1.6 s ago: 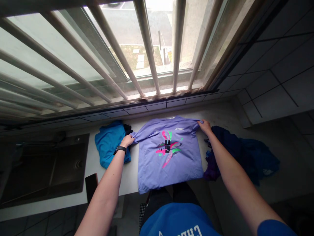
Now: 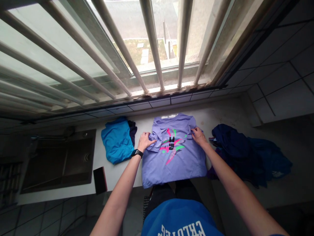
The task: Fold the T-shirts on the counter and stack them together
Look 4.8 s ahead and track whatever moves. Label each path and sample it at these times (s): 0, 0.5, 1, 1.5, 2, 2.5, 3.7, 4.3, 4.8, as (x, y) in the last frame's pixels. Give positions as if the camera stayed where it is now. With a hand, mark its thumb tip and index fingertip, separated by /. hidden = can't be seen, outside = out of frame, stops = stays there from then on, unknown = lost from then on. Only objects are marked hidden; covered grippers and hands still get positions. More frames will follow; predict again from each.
lavender printed T-shirt: (173, 149) (172, 150) (172, 150) (170, 145) (170, 150) (170, 160) stops
left hand: (154, 140)/(151, 136) (143, 137)/(141, 131) (154, 131)/(152, 126) (144, 120)/(149, 117) (142, 129)/(147, 128) (143, 172)/(150, 171) (156, 183)/(163, 177) (138, 158)/(136, 160) (130, 159)/(126, 160)
right hand: (192, 134)/(190, 131) (194, 135)/(192, 136) (186, 128)/(187, 124) (189, 117)/(189, 116) (189, 124)/(188, 122) (199, 170)/(194, 168) (205, 168)/(202, 160) (206, 156)/(206, 156) (210, 156)/(210, 154)

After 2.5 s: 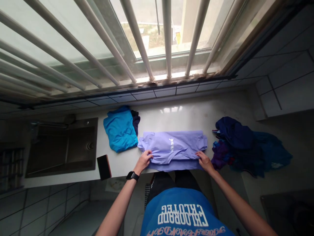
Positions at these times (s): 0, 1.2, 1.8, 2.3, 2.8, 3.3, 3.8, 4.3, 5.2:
lavender printed T-shirt: (173, 149) (173, 151) (173, 151) (173, 150) (174, 151) (172, 138) (168, 134) (168, 136) (168, 139)
left hand: (146, 160)/(153, 159) (159, 170)/(165, 165) (141, 147)/(139, 148) (133, 148)/(129, 148) (158, 142)/(158, 133) (150, 141)/(150, 142) (145, 149)/(141, 146) (144, 161)/(145, 163) (150, 147)/(150, 148)
right hand: (200, 159)/(195, 158) (207, 158)/(204, 150) (208, 147)/(207, 147) (212, 147)/(212, 145) (202, 155)/(206, 155) (197, 124)/(196, 119) (171, 145)/(176, 143) unknown

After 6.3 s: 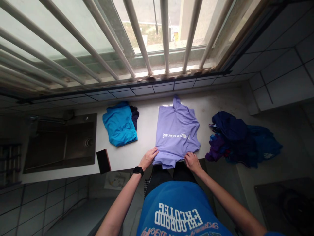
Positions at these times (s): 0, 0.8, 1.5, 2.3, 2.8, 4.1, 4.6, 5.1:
lavender printed T-shirt: (176, 134) (175, 138) (172, 140) (172, 138) (171, 139) (184, 145) (181, 137) (175, 136)
left hand: (154, 156)/(160, 153) (160, 161)/(164, 158) (157, 141)/(155, 149) (156, 145)/(155, 147) (161, 148)/(155, 147) (87, 154)/(83, 151) (119, 114)/(113, 113) (171, 151)/(170, 146)
right hand: (185, 158)/(184, 159) (187, 158)/(183, 154) (183, 149)/(182, 150) (183, 141)/(183, 141) (187, 139)/(190, 134) (270, 124)/(260, 121) (220, 111)/(218, 115) (199, 137)/(203, 134)

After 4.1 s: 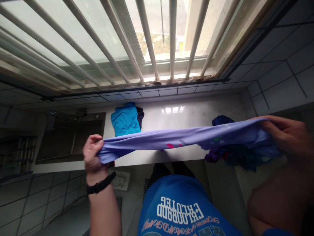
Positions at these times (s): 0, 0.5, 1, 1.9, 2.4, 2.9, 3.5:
lavender printed T-shirt: (184, 139) (182, 135) (177, 137) (189, 153) (219, 155) (187, 145) (189, 150)
left hand: (104, 142)/(99, 140) (128, 113)/(123, 112) (172, 150)/(171, 145) (189, 150)/(196, 153) (170, 157)/(169, 155) unknown
right hand: (258, 124)/(251, 122) (219, 114)/(217, 118) (199, 139)/(203, 136) (214, 171)/(225, 174) unknown

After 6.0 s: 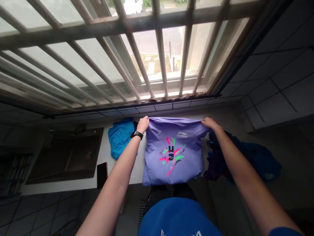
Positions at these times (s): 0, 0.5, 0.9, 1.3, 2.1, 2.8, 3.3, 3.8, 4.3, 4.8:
lavender printed T-shirt: (174, 149) (173, 148) (173, 146) (172, 147) (175, 140) (175, 140) (176, 141) (173, 143) stops
left hand: (148, 119)/(149, 121) (156, 123)/(152, 122) (145, 123)/(145, 124) (143, 123)/(142, 126) (144, 120)/(143, 123) (153, 120)/(151, 122) (160, 125)/(157, 125) (149, 126)/(150, 128) (156, 125)/(155, 125) (150, 126)/(155, 123)
right hand: (201, 122)/(202, 125) (203, 119)/(203, 123) (204, 115)/(204, 118) (202, 122)/(203, 123) (202, 120)/(203, 119) (192, 126)/(190, 122) (192, 122)/(191, 120) (194, 124)/(194, 122) (187, 123)/(187, 122) (191, 122)/(188, 120)

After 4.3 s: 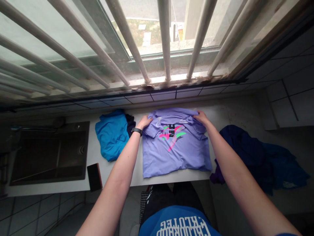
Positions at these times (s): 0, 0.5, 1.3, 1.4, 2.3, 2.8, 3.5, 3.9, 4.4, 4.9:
lavender printed T-shirt: (175, 142) (176, 143) (177, 152) (177, 152) (176, 157) (175, 152) (182, 146) (180, 147) stops
left hand: (154, 119)/(153, 118) (147, 122)/(152, 118) (152, 168)/(156, 167) (152, 170)/(156, 170) (165, 190)/(174, 187) (158, 167)/(158, 157) (159, 165)/(158, 169) (150, 162)/(151, 163) (153, 174)/(154, 172) (152, 178)/(163, 174)
right hand: (193, 117)/(193, 115) (199, 117)/(195, 113) (211, 170)/(200, 159) (210, 171)/(200, 160) (194, 168)/(191, 159) (197, 136)/(195, 128) (177, 129)/(174, 125) (179, 167)/(176, 160) (190, 176)/(184, 169) (197, 184)/(185, 175)

